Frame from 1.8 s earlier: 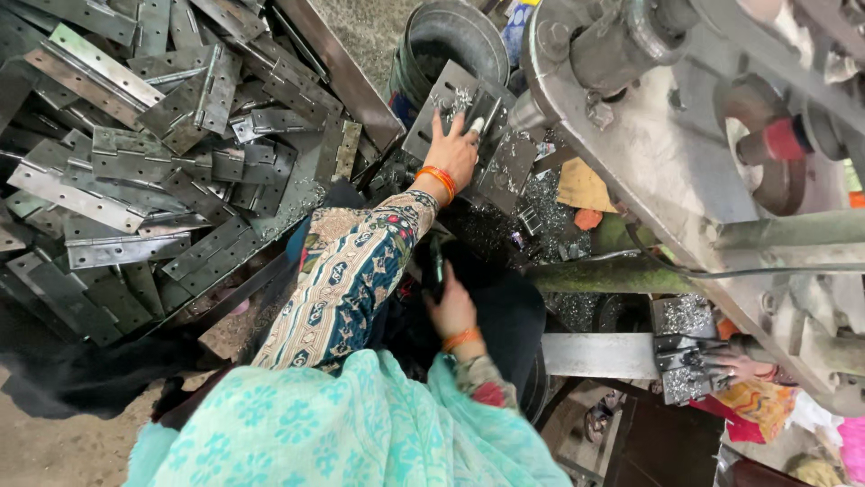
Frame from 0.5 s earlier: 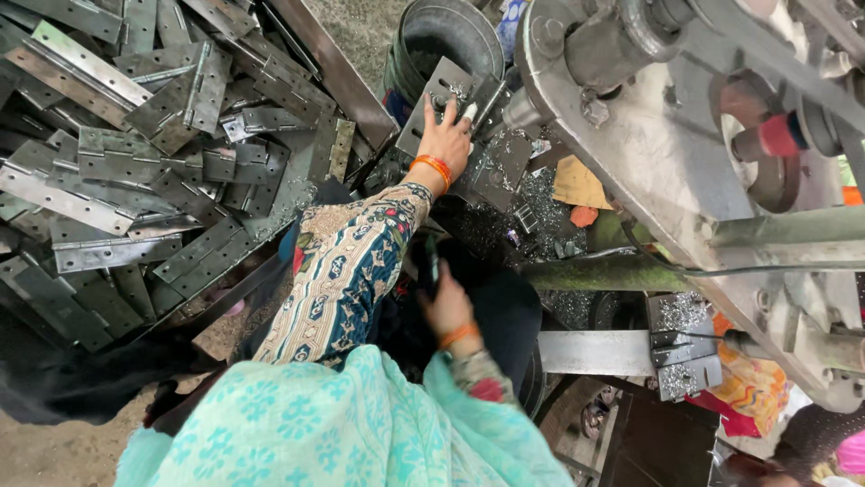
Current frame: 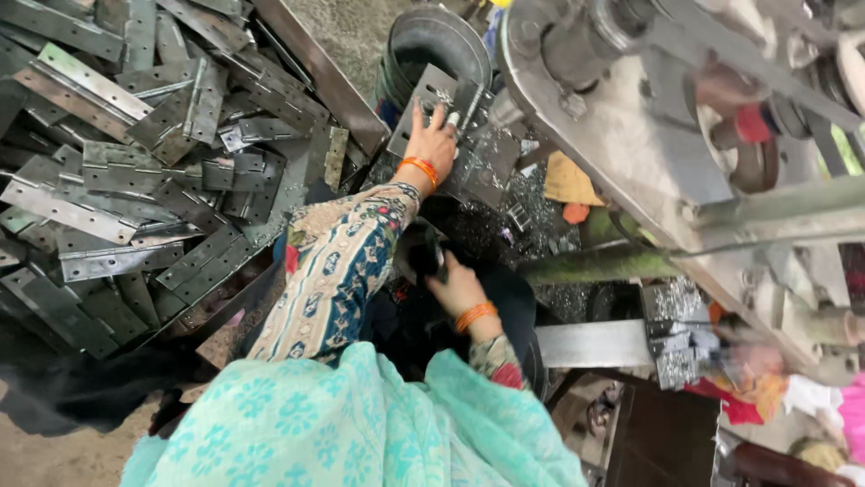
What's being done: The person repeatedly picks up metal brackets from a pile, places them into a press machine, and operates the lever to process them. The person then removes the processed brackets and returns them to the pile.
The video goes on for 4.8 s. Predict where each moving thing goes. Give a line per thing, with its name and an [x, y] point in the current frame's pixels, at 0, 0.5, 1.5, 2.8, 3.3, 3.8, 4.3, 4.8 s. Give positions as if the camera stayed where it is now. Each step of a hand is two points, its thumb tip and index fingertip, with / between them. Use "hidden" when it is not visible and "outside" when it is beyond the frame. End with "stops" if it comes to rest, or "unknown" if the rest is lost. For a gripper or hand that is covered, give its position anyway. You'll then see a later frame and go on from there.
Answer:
steel hinge bracket with holes: [457, 114] [448, 160] [452, 170] [450, 140] [450, 130] [459, 118] [459, 116] [461, 108]
left hand: [454, 153]/[451, 135] [432, 204]/[431, 184] [426, 151]/[423, 129] [442, 173]/[440, 166] [444, 170]/[442, 161] [454, 156]/[449, 152] [453, 166]/[447, 157] [452, 157]/[446, 142]
right hand: [427, 282]/[443, 254] [429, 275]/[444, 243] [477, 204]/[486, 192] [423, 290]/[445, 255] [415, 300]/[438, 266] [414, 294]/[436, 262] [438, 279]/[455, 249] [418, 294]/[439, 263]

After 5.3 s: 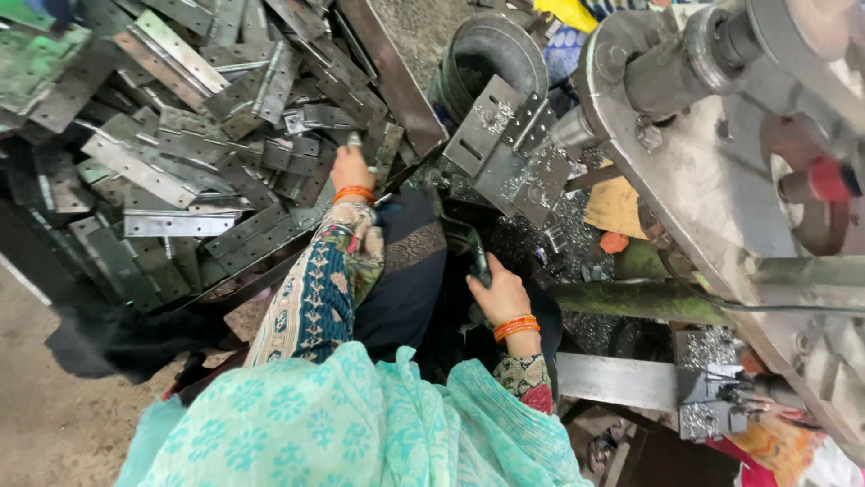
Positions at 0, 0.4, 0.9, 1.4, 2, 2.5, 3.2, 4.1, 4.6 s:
steel hinge bracket with holes: [383, 150] [385, 159] [527, 139] [533, 130] [536, 121] [521, 133] [515, 142] [529, 131] [527, 123]
left hand: [372, 168]/[356, 144] [368, 125]/[341, 100] [484, 206]/[492, 192] [485, 200]/[497, 197] [497, 178]/[493, 169] [498, 173]/[494, 166] [499, 173]/[498, 167] [513, 170]/[509, 159] [509, 175]/[505, 161]
right hand: [468, 279]/[486, 252] [469, 276]/[485, 250] [471, 276]/[490, 250] [467, 283]/[489, 258] [473, 283]/[493, 259] [472, 279]/[493, 254] [469, 282]/[491, 257] [455, 295]/[480, 266] [474, 280]/[495, 255]

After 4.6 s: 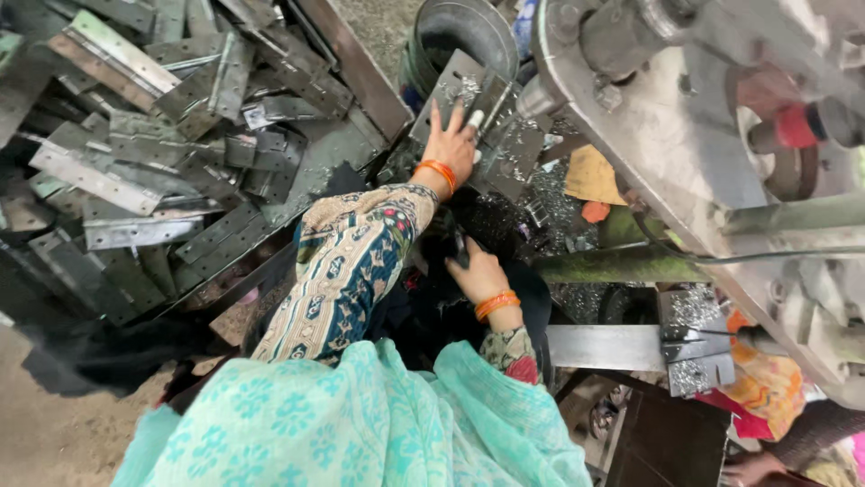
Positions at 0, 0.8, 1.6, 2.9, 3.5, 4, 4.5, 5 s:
bent metal lever with dark grip: [458, 248] [458, 253] [457, 246] [441, 262] [451, 258] [457, 250] [438, 267] [434, 267]
steel hinge bracket with holes: [484, 106] [484, 110] [470, 161] [462, 155] [467, 134] [476, 119] [480, 120] [482, 105]
left hand: [473, 160]/[468, 146] [466, 163]/[466, 148] [457, 179]/[464, 167] [456, 192]/[453, 172] [460, 163]/[458, 154] [467, 158]/[464, 152] [470, 167]/[468, 153] [477, 150]/[470, 135]
right hand: [449, 266]/[468, 240] [445, 272]/[464, 249] [451, 259]/[467, 235] [427, 289]/[455, 259] [441, 278]/[461, 249] [447, 265]/[464, 243] [427, 286]/[450, 259] [423, 287]/[446, 260]

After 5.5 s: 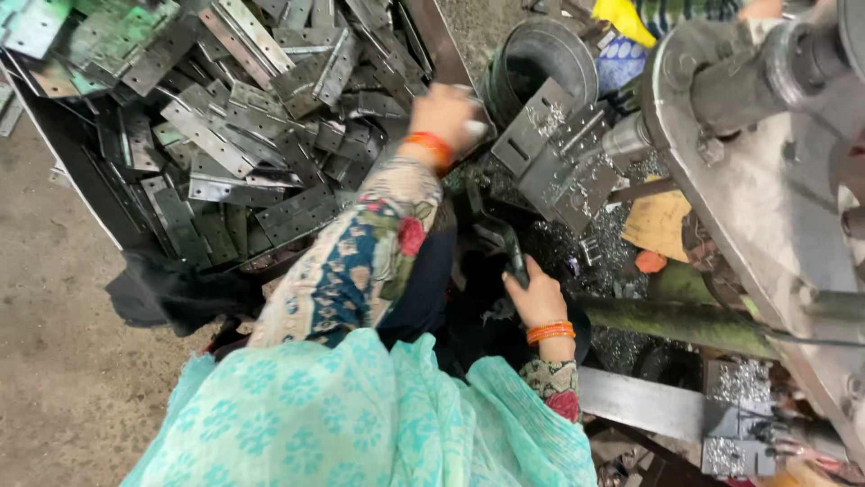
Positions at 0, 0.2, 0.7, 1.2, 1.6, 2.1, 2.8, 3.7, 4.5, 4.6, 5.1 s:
bent metal lever with dark grip: [516, 261] [517, 261] [519, 262] [518, 262] [518, 262] [518, 263] [513, 267] [483, 284] [484, 284] [485, 279] [480, 286]
steel hinge bracket with holes: [331, 65] [331, 65] [343, 61] [363, 90] [410, 143] [414, 143] [559, 162] [599, 135] [582, 144] [574, 141] [585, 135]
left hand: [476, 131]/[470, 113] [361, 89]/[353, 72] [326, 85]/[326, 61] [375, 110]/[373, 92] [396, 152]/[395, 144] [394, 154]/[396, 138] [508, 153]/[521, 130] [526, 194]/[525, 187] [536, 188]/[533, 177] [539, 187]/[539, 171] [545, 180]/[541, 172]
right hand: [507, 277]/[527, 258] [506, 276]/[526, 254] [507, 276]/[528, 254] [505, 278]/[527, 255] [505, 276]/[527, 254] [504, 277]/[526, 255] [499, 280]/[518, 261] [467, 302]/[499, 280] stops

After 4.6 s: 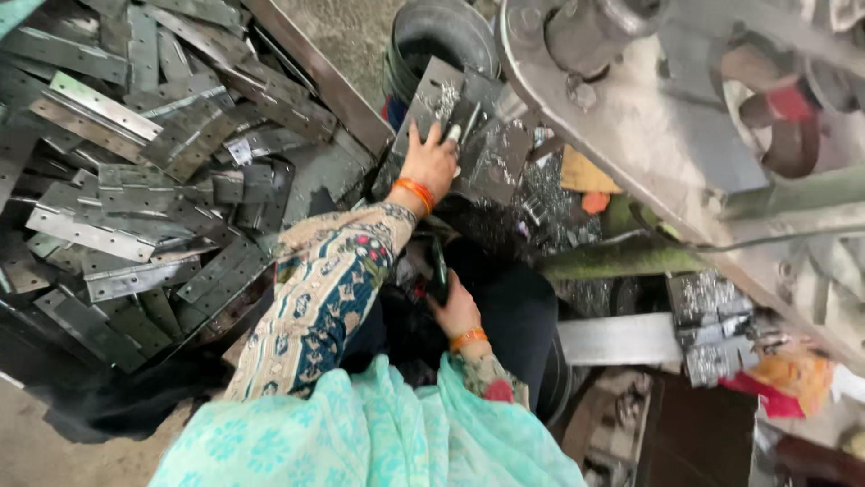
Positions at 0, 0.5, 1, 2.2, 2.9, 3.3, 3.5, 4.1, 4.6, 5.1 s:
bent metal lever with dark grip: [439, 275] [436, 283] [451, 267] [447, 261] hidden hidden hidden [450, 261] [441, 274] [445, 280]
steel hinge bracket with holes: [459, 124] [470, 115] [468, 112] [458, 155] [467, 174] [446, 161] [446, 150] [458, 144] [460, 130] [463, 137]
left hand: [458, 171]/[454, 155] [461, 163]/[457, 155] [461, 159]/[458, 147] [440, 196]/[442, 177] [429, 151]/[427, 126] [438, 209]/[435, 178] [436, 196]/[432, 175] [439, 178]/[444, 166] [444, 169]/[449, 161] [448, 166]/[452, 159]
right hand: [430, 299]/[450, 268] [425, 303]/[448, 272] [443, 285]/[460, 256] [435, 277]/[452, 254] [493, 203]/[502, 192] [447, 219]/[455, 190] [445, 261]/[462, 228] [441, 286]/[461, 257] [427, 305]/[453, 272] [435, 300]/[458, 266]

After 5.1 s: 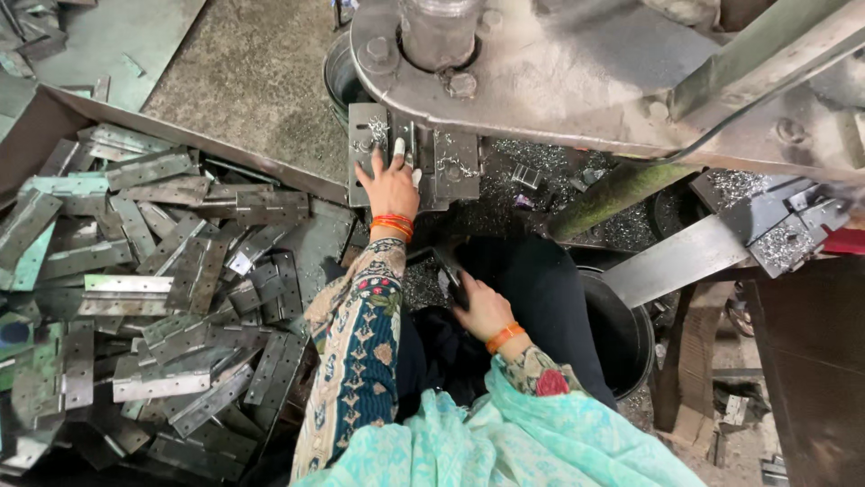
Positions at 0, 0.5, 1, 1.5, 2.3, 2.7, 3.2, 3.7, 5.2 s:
bent metal lever with dark grip: [456, 284] [451, 279] [449, 273] [458, 278] [458, 291] [457, 286] [446, 284] [444, 278] [438, 279]
steel hinge bracket with holes: hidden hidden hidden hidden hidden hidden hidden [195, 275] [391, 157]
left hand: [406, 180]/[408, 171] [406, 190]/[403, 189] [408, 189]/[403, 182] [411, 174]/[406, 166] [409, 189]/[401, 173] [285, 261]/[265, 250] [283, 288]/[269, 271] [210, 290]/[178, 287] [407, 216]/[410, 202]
right hand: [454, 307]/[461, 265] [453, 306]/[461, 267] [450, 298]/[458, 262] [459, 299]/[467, 262] [458, 310]/[465, 272] [457, 297]/[449, 268] [449, 299]/[441, 270] [452, 296]/[444, 268] [442, 301]/[448, 259]

